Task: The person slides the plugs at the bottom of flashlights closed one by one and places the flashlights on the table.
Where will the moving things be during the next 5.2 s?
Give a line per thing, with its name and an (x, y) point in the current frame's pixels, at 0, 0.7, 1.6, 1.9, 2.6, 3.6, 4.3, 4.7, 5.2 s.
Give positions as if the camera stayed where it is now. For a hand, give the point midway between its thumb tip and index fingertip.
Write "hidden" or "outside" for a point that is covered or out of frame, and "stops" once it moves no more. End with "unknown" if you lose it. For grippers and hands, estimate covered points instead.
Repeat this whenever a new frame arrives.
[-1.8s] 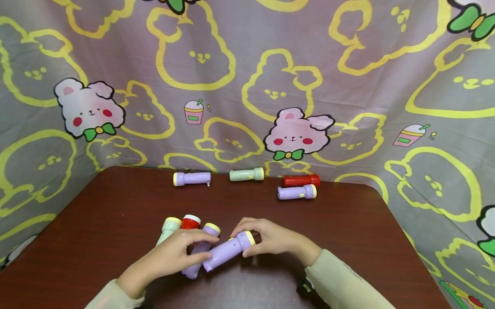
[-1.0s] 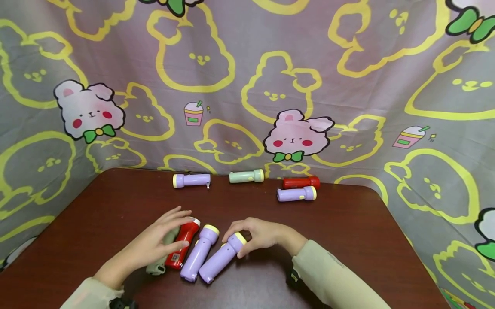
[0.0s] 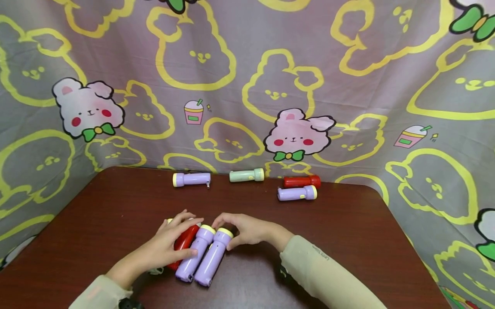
left hand: (200, 236) (201, 241) (209, 261) (209, 262) unknown
right hand: (219, 239) (214, 234) (214, 233) (215, 233) (222, 223) (204, 178) (202, 178) (201, 183) (204, 185)

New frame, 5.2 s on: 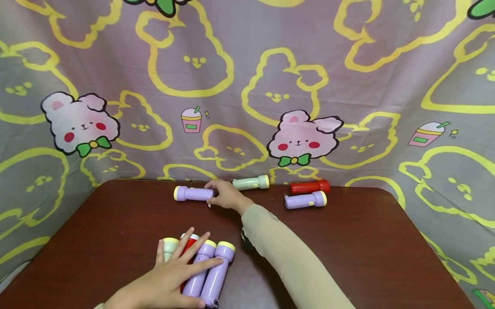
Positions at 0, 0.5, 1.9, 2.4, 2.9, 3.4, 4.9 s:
purple flashlight with yellow rim: (194, 194) (202, 191) (230, 203) (241, 214) (255, 226) (262, 239) (267, 272)
left hand: (215, 282) (215, 283) (215, 282) (214, 282) (215, 282) (215, 283) (253, 256)
right hand: (205, 195) (212, 189) (237, 194) (245, 202) (258, 210) (264, 222) (266, 245)

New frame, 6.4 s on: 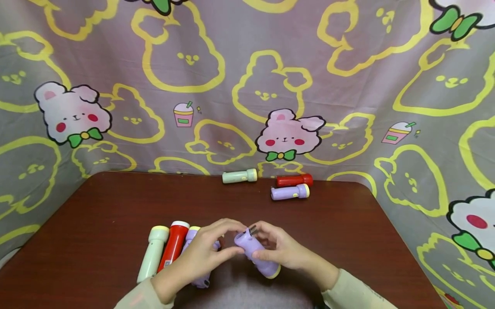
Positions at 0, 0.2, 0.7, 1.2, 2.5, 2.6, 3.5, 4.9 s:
purple flashlight with yellow rim: (257, 253) (257, 252) (256, 247) (254, 252) (254, 253) (254, 253) (250, 248) (225, 264)
left hand: (245, 242) (244, 243) (241, 241) (238, 245) (234, 250) (234, 251) (212, 246) (197, 248)
right hand: (248, 246) (247, 245) (246, 242) (245, 246) (244, 247) (244, 248) (243, 249) (221, 276)

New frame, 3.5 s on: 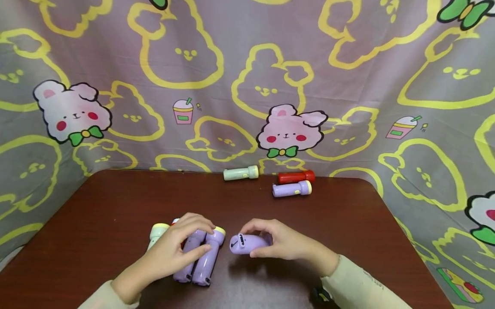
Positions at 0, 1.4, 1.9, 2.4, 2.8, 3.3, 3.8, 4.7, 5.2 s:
purple flashlight with yellow rim: (251, 245) (226, 261) (225, 261) stops
left hand: (213, 243) (198, 245) (205, 254) (205, 255) (210, 264) (215, 277) (214, 277) (223, 270) (226, 270)
right hand: (244, 246) (222, 273) (221, 274) (222, 261) (228, 240) (228, 240) (230, 236) (252, 184) (248, 178)

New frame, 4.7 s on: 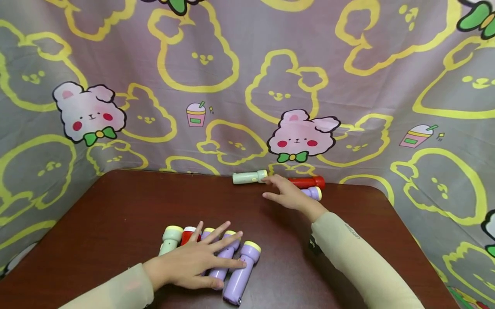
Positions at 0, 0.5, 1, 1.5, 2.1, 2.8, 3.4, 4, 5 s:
pale green flashlight: (250, 178) (250, 178) (249, 177) (249, 182) (253, 182) (272, 184) (283, 199) (289, 212) (291, 223)
right hand: (262, 188) (258, 181) (253, 178) (251, 185) (256, 185) (274, 187) (286, 201) (291, 214) (293, 224)

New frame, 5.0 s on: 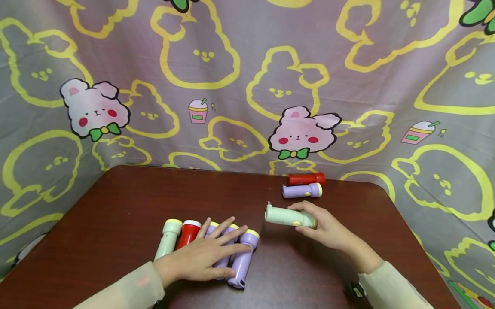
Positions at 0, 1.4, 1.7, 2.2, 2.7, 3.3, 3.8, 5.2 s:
pale green flashlight: (290, 218) (285, 230) (285, 227) (281, 223) (279, 224) (279, 223) (280, 222) (275, 246)
left hand: (243, 261) (261, 229) (263, 228) (260, 222) (258, 222) (257, 223) (257, 224) (237, 245)
right hand: (292, 220) (286, 233) (286, 231) (282, 227) (280, 227) (280, 225) (280, 224) (278, 244)

